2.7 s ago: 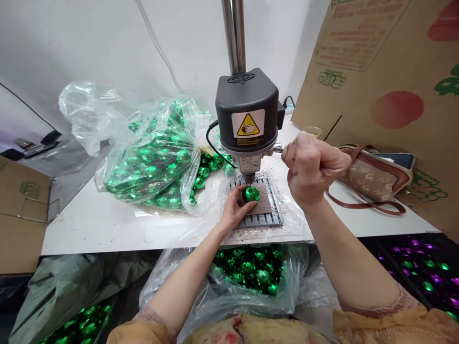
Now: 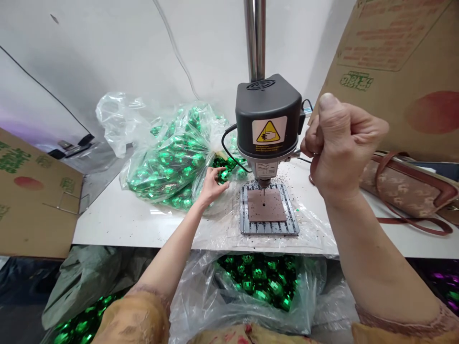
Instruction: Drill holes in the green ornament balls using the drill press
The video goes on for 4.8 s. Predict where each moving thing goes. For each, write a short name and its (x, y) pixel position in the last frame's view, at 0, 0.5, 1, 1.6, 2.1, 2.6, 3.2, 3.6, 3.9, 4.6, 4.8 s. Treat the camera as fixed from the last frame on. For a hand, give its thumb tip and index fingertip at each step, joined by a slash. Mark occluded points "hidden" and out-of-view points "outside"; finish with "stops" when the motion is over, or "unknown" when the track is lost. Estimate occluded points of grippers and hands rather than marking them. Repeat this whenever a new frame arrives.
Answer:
drill press feed lever: (304, 152) (307, 152) (311, 153) (309, 153) (309, 154) (306, 159) (305, 161) (303, 165) (308, 154) (302, 152) (304, 153)
green faceted ornament ball: (223, 175) (249, 198) (258, 200) (262, 199) (265, 201) (265, 201) (265, 201) (265, 200) (265, 200) hidden hidden
left hand: (227, 181)/(226, 169) (255, 204)/(250, 188) (264, 206)/(257, 189) (268, 205)/(263, 190) (270, 207)/(262, 192) (270, 207)/(262, 192) (271, 208)/(262, 192) (271, 208)/(262, 192) (270, 207)/(261, 192) (225, 226)/(233, 221) (216, 196)/(220, 189)
right hand: (326, 94)/(319, 145) (329, 95)/(318, 145) (332, 96)/(322, 144) (337, 97)/(325, 145) (330, 102)/(323, 149) (327, 151)/(323, 181) (316, 170)/(323, 193) (305, 182)/(319, 200) (317, 107)/(319, 154) (326, 92)/(321, 144) (325, 93)/(321, 143)

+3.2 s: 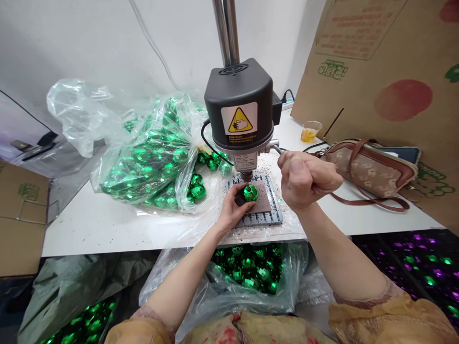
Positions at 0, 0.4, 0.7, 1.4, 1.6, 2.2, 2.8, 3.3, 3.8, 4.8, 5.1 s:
drill press feed lever: (282, 153) (280, 157) (282, 145) (277, 144) (278, 144) (280, 145) (282, 144) (282, 146) (281, 150) (282, 153) (281, 145)
green faceted ornament ball: (199, 193) (199, 193) (199, 193) (199, 193) (198, 192) (236, 193) (247, 192) stops
left hand: (256, 200)/(247, 186) (255, 201)/(246, 185) (254, 199)/(246, 185) (211, 223)/(219, 217) (202, 193)/(206, 185) (238, 192)/(230, 184) (250, 196)/(242, 184) (257, 199)/(248, 185) stops
right hand: (290, 162)/(300, 183) (282, 174)/(296, 191) (287, 93)/(293, 144) (295, 77)/(294, 134) (295, 78)/(294, 133) (298, 77)/(291, 132) (301, 77)/(295, 131) (297, 100)/(297, 150) (297, 143)/(299, 173) (285, 167)/(298, 187) (293, 106)/(294, 153)

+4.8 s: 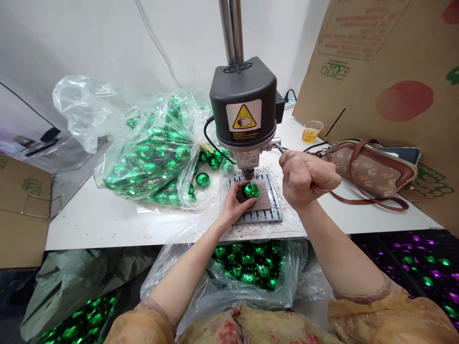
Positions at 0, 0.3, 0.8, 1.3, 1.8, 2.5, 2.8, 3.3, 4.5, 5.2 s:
drill press feed lever: (284, 151) (283, 142) (281, 149) (277, 146) (280, 146) (283, 145) (283, 144) (283, 144) (283, 152) (280, 140)
green faceted ornament ball: (202, 180) (202, 180) (202, 180) (201, 184) (211, 178) (243, 188) (249, 189) (252, 193) (252, 192) (243, 209)
left hand: (257, 198)/(249, 184) (257, 197)/(248, 183) (238, 276)/(244, 265) (205, 188)/(208, 180) (214, 174)/(211, 167) (245, 187)/(239, 177) (251, 193)/(245, 179) (257, 199)/(248, 183) (257, 199)/(247, 184) (250, 214)/(244, 200)
right hand: (287, 165)/(299, 184) (296, 105)/(296, 151) (298, 96)/(300, 135) (300, 95)/(298, 137) (302, 88)/(296, 138) (308, 94)/(297, 136) (305, 93)/(299, 139) (310, 96)/(301, 141) (291, 164)/(297, 184) (285, 70)/(296, 125)

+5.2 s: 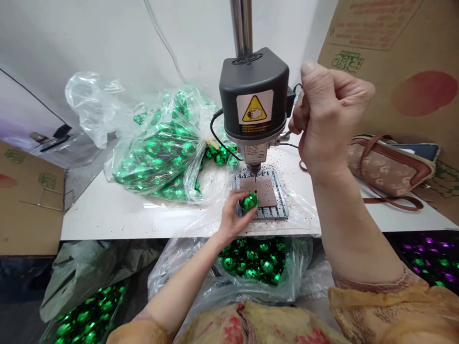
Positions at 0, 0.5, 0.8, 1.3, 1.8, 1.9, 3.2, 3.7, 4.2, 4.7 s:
drill press feed lever: (291, 132) (290, 132) (291, 131) (290, 130) (293, 132) (294, 131) (295, 134) (294, 139) (294, 142) (293, 144)
green faceted ornament ball: hidden hidden (218, 158) (215, 165) (241, 186) (244, 183) (256, 188) stops
left hand: (255, 209)/(250, 195) (229, 253)/(236, 246) (221, 163)/(218, 154) (210, 157)/(211, 155) (239, 183)/(235, 174) (247, 185)/(239, 175) (262, 192)/(253, 180) stops
right hand: (300, 55)/(308, 115) (308, 54)/(306, 118) (308, 53)/(305, 118) (311, 54)/(306, 118) (317, 48)/(305, 117) (320, 48)/(308, 116) (319, 62)/(307, 122) (316, 121)/(308, 161) (310, 135)/(310, 167) (299, 151)/(308, 175)

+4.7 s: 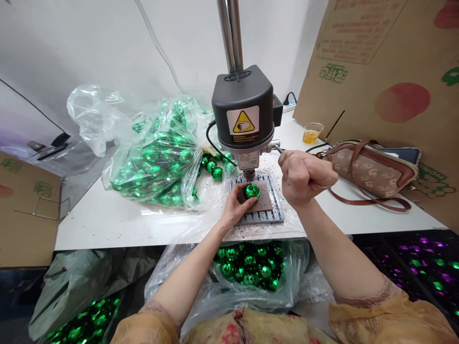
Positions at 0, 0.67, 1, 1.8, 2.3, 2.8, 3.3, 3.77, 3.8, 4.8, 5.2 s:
green faceted ornament ball: (252, 192) (251, 193) (247, 247) hidden hidden hidden hidden hidden hidden hidden hidden
green faceted ornament ball: (217, 174) (217, 174) (217, 174) (216, 172) (222, 180) (244, 187) (252, 193) stops
left hand: (258, 197)/(249, 185) (256, 195)/(247, 185) (253, 258)/(256, 245) (222, 171)/(219, 166) (217, 177)/(217, 170) (247, 189)/(241, 178) (258, 199)/(250, 184) stops
right hand: (287, 158)/(297, 180) (289, 84)/(292, 134) (293, 94)/(292, 132) (291, 84)/(291, 136) (294, 85)/(290, 133) (293, 87)/(293, 133) (294, 88)/(292, 131) (296, 106)/(294, 149) (297, 110)/(294, 153) (292, 152)/(298, 176) (284, 166)/(294, 186)

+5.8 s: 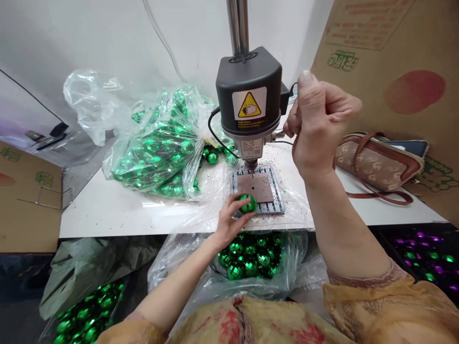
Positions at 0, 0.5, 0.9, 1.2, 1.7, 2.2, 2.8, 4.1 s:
green faceted ornament ball: (212, 158) (212, 158) (210, 160) (216, 156) (240, 184) (250, 180) (254, 184) (253, 183)
left hand: (253, 214)/(250, 201) (241, 280)/(247, 270) (211, 166)/(215, 158) (220, 160)/(218, 149) (242, 185)/(237, 175) (254, 188)/(246, 173) (260, 190)/(252, 175) (260, 191)/(252, 177)
right hand: (305, 78)/(300, 124) (307, 77)/(302, 123) (307, 72)/(298, 126) (302, 74)/(299, 128) (309, 70)/(300, 127) (314, 71)/(303, 123) (311, 70)/(303, 125) (297, 142)/(303, 166)

